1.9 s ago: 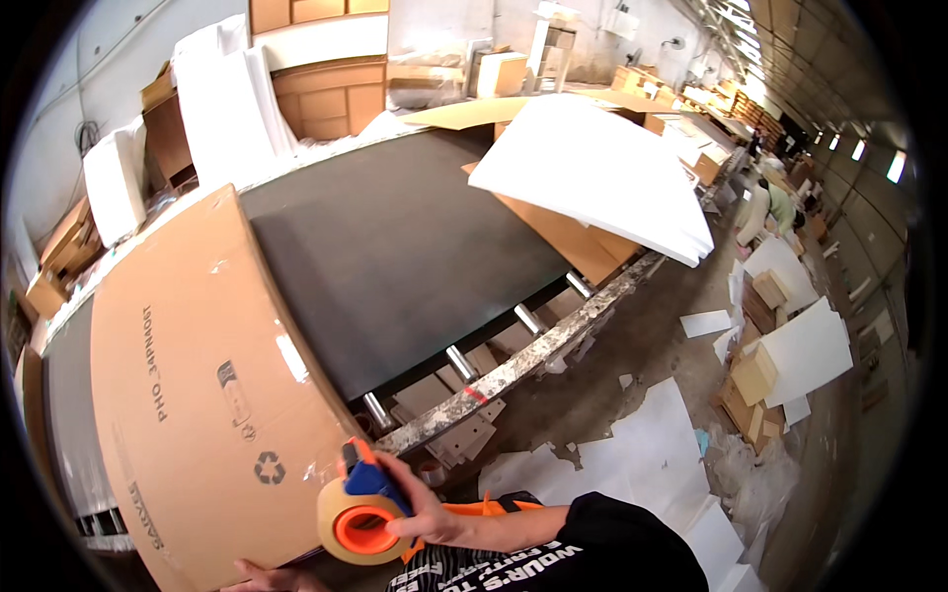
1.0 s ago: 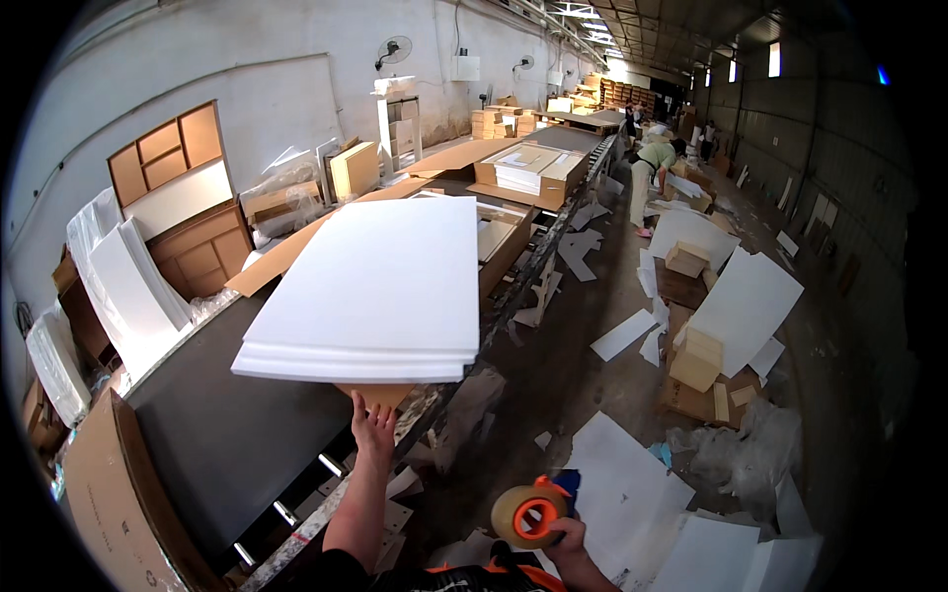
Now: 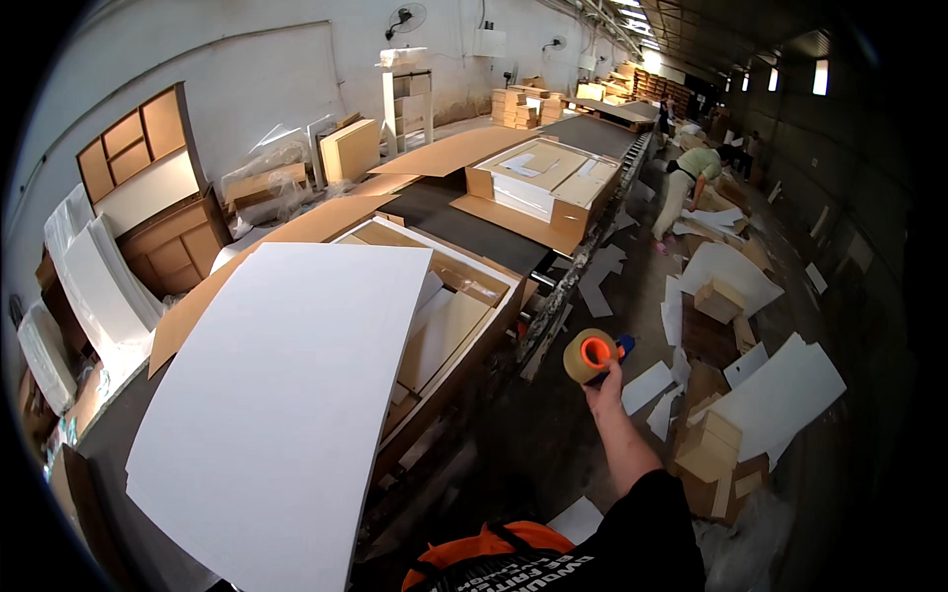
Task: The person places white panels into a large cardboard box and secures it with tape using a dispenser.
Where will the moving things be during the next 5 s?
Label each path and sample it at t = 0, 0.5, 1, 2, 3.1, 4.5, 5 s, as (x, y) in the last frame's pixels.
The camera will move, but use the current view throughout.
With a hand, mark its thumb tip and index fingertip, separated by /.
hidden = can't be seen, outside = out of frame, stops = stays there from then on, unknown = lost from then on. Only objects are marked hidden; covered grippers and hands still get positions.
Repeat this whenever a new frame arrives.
orange and blue tape dispenser: (595, 355) (528, 258) (516, 234) stops
white foam panel: (281, 400) (300, 365) (300, 350) (296, 303) (155, 337) (360, 96) (323, 208)
stack of white foam panels: (281, 411) (303, 378) (308, 361) (326, 412) (265, 386) hidden hidden
left hand: (265, 574)/(275, 554) (368, 585)/(360, 566) (330, 557)/(322, 549) (271, 548)/(262, 535) (215, 562)/(203, 551) unknown
right hand: (607, 359)/(601, 352) (534, 263)/(541, 270) (475, 247)/(480, 244) (399, 235)/(390, 242) (414, 335)/(396, 325) (402, 144)/(368, 110) (441, 250)/(406, 233)

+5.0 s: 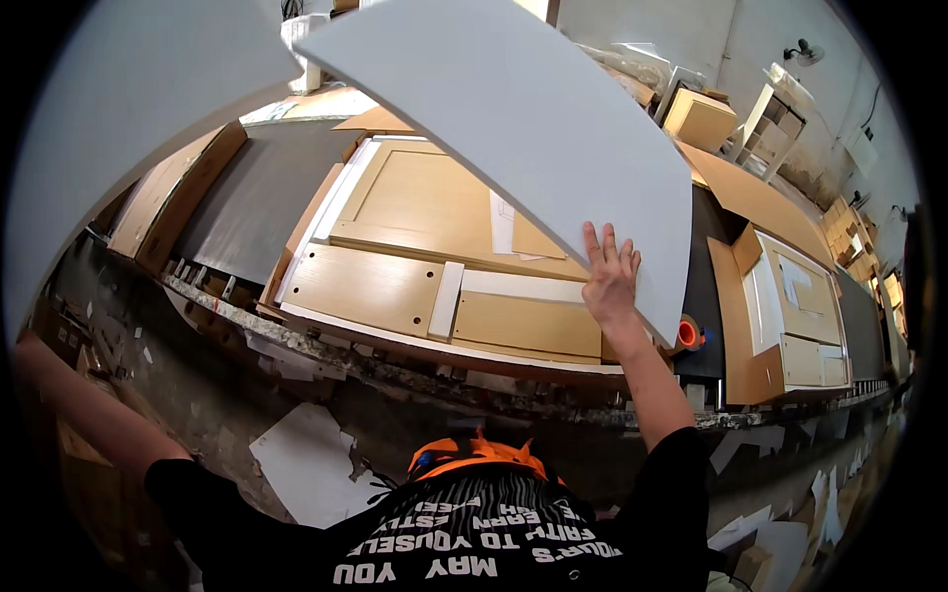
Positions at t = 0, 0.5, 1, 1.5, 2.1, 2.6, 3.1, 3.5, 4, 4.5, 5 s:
orange and blue tape dispenser: (687, 334) (687, 334) (687, 334) (687, 334) (687, 334) (687, 334) (665, 349) (671, 334) stops
white foam panel: (541, 141) (484, 231) (480, 238) (517, 235) (517, 235) (517, 235) (517, 235) (457, 226) (422, 210) (449, 216) (482, 219)
stack of white foam panels: (128, 114) (118, 114) (299, 43) (488, 131) (732, 252) (816, 319) stops
right hand: (601, 270)/(587, 227) (550, 344)/(520, 317) (538, 371)/(509, 347) (587, 347)/(601, 291) (800, 341)/(800, 339) (787, 373)/(792, 379) (667, 355)/(679, 356) (551, 368)/(565, 338) (548, 347)/(579, 306) (536, 345)/(569, 310) (667, 184)/(665, 198)

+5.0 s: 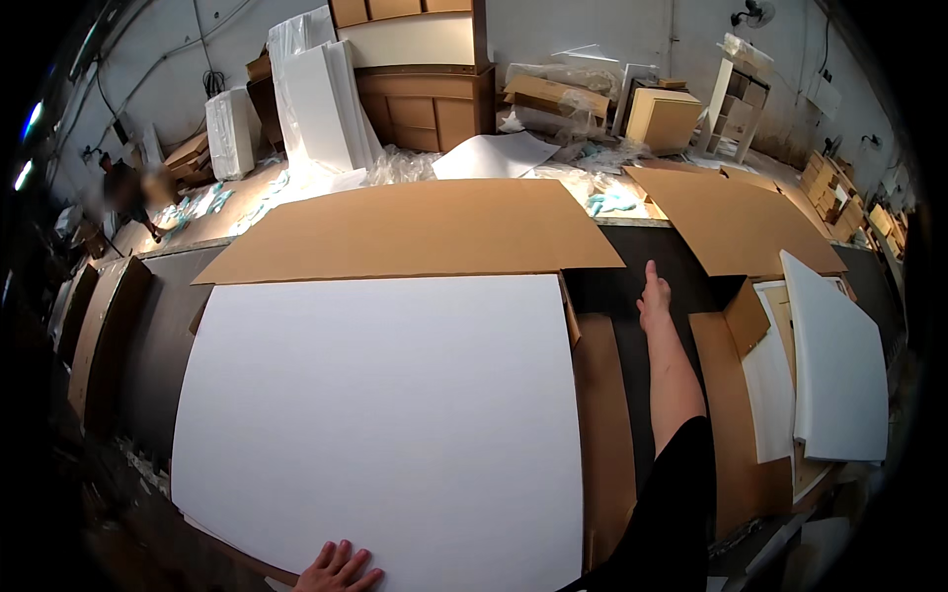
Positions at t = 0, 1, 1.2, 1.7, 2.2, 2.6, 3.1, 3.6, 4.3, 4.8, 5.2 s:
white foam panel: (385, 422) (391, 452) (391, 452) (391, 452) hidden hidden hidden hidden hidden hidden hidden
large cardboard box: (400, 385) (404, 275) (412, 333) (449, 361) (442, 359) (411, 370) (393, 386) (398, 384) (448, 426) (427, 433) (380, 399)
left hand: outside/(378, 568) (378, 590)/(379, 543) (382, 587)/(380, 534) (272, 579)/(251, 494) (336, 568)/(344, 532) (344, 581)/(340, 536) outside/(370, 557) (351, 584)/(360, 555) (377, 228)/(373, 227) (387, 337)/(391, 304) outside/(416, 570)
right hand: (647, 262)/(645, 275) (587, 393)/(604, 374) (477, 579)/(492, 554) (468, 567)/(472, 545) (447, 585)/(460, 574) (456, 587)/(465, 579) outside/(462, 583) outside/(456, 587) outside outside (606, 565)/(631, 560)

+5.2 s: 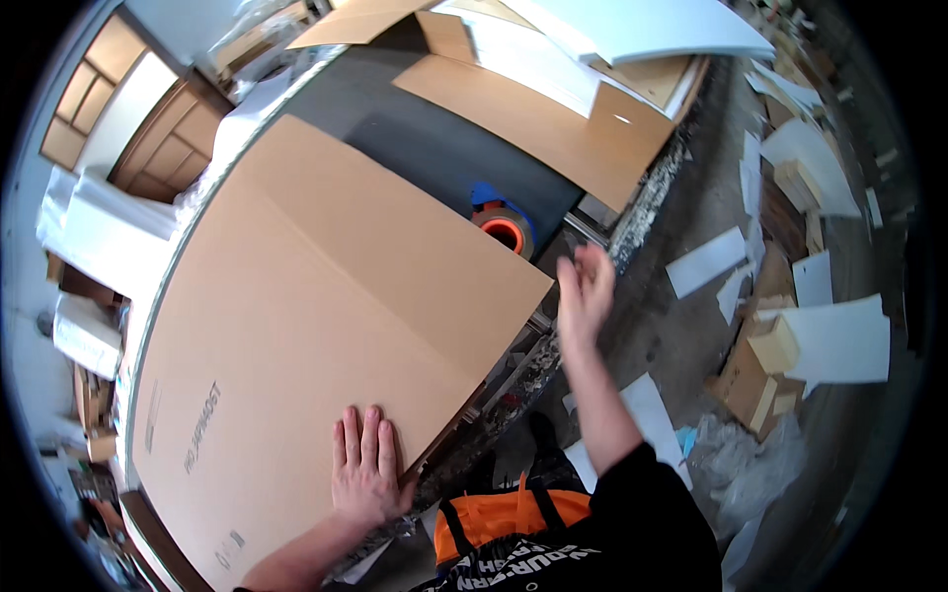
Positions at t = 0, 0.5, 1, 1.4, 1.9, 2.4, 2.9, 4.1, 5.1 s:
orange and blue tape dispenser: (501, 225) (622, 303) (439, 453) (501, 475) (531, 515) (281, 533) (395, 567) (322, 524) (427, 579)
large cardboard box: (311, 348) (267, 400) (259, 429) (255, 429) (245, 439) (232, 470) (229, 470) (236, 477) (227, 481)
left hand: (411, 480)/(384, 420) (411, 474)/(391, 417) (411, 455)/(404, 416) (410, 464)/(404, 418) (361, 511)/(302, 476) (340, 530)/(314, 511) (347, 529)/(322, 507) (341, 528)/(313, 510) (340, 524)/(303, 504)
right hand: (543, 271)/(567, 250) (627, 290)/(628, 240) (432, 402)/(438, 362) (488, 444)/(489, 421) (538, 480)/(532, 447) (297, 508)/(271, 465) (417, 553)/(404, 520) (309, 514)/(314, 487) (410, 586)/(394, 554)

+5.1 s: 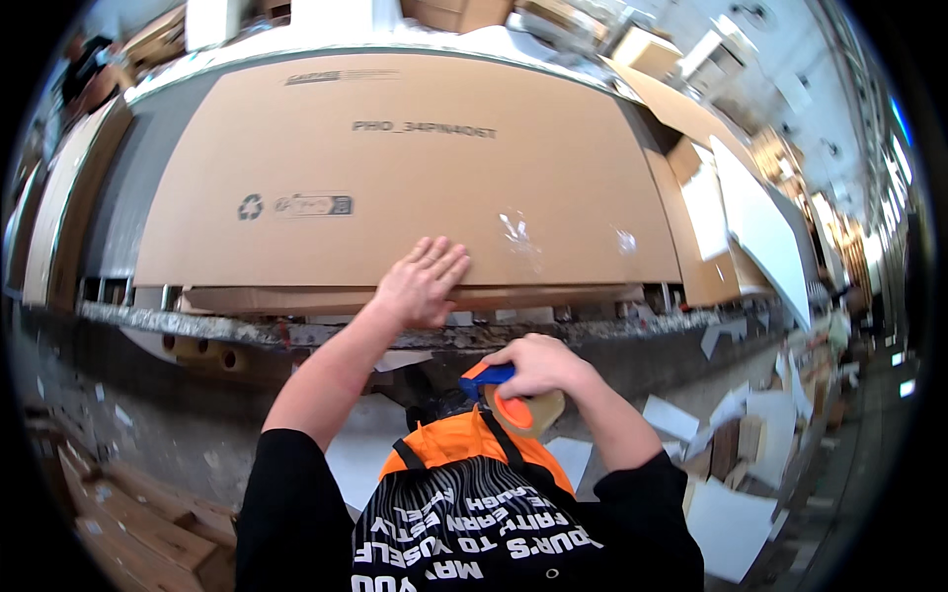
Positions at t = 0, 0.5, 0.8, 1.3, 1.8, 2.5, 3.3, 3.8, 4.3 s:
orange and blue tape dispenser: (514, 397) (506, 210) (458, 205) stops
large cardboard box: (412, 178) (360, 192) (336, 173) (210, 183) (254, 211) (244, 227) (213, 238) (235, 206) (281, 211)
left hand: (449, 304)/(465, 258) (239, 299)/(216, 249) (245, 297)/(220, 246) (253, 286)/(240, 267) (230, 293)/(233, 279) (226, 308)/(226, 302) (201, 336)/(202, 316) (215, 332)/(204, 305) (237, 349)/(248, 283)
right hand: (508, 389)/(499, 357) (533, 214)/(536, 165) (355, 252)/(328, 190) (339, 242)/(318, 202) (317, 51)/(335, 53) (311, 54)/(333, 54) (282, 85)/(303, 71) (299, 343)/(285, 295) (449, 232)/(473, 203)

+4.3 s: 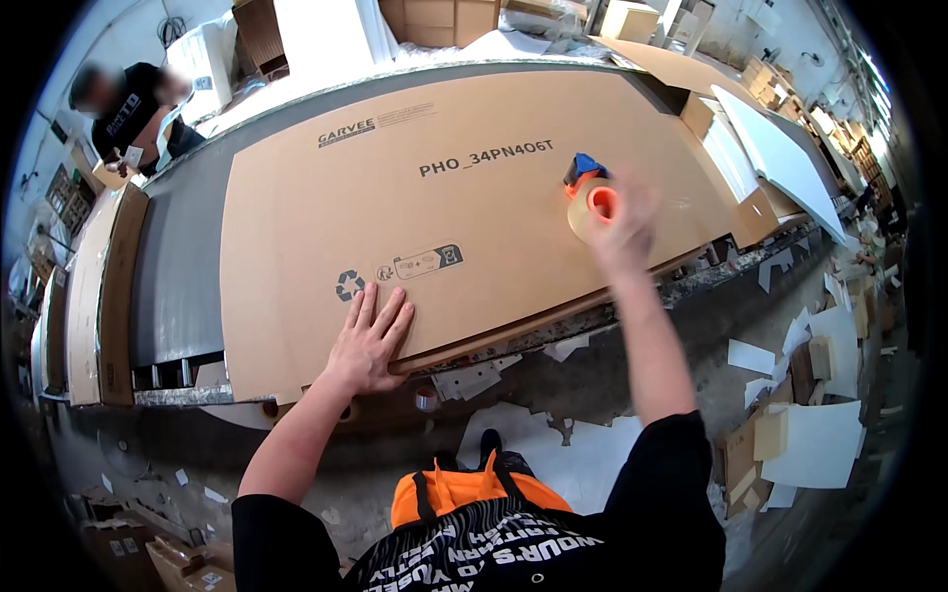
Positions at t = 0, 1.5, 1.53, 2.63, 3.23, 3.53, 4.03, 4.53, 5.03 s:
orange and blue tape dispenser: (591, 198) (520, 384) (524, 392) (424, 432) (556, 408) (644, 363) (565, 400) (498, 426) (500, 423)
left hand: (407, 373)/(414, 303) (386, 376)/(389, 319) (379, 379)/(378, 321) (380, 381)/(349, 312) (556, 304)/(529, 242) (604, 331)/(610, 328) (526, 384)/(522, 369) (436, 404)/(397, 401) (459, 404)/(467, 398)
right hand: (602, 213)/(620, 186) (503, 382)/(512, 372) (505, 385)/(513, 374) (394, 447)/(401, 427) (569, 440)/(556, 399) (658, 388)/(652, 364) (599, 414)/(562, 406) (562, 438)/(485, 442) (553, 428)/(496, 438)

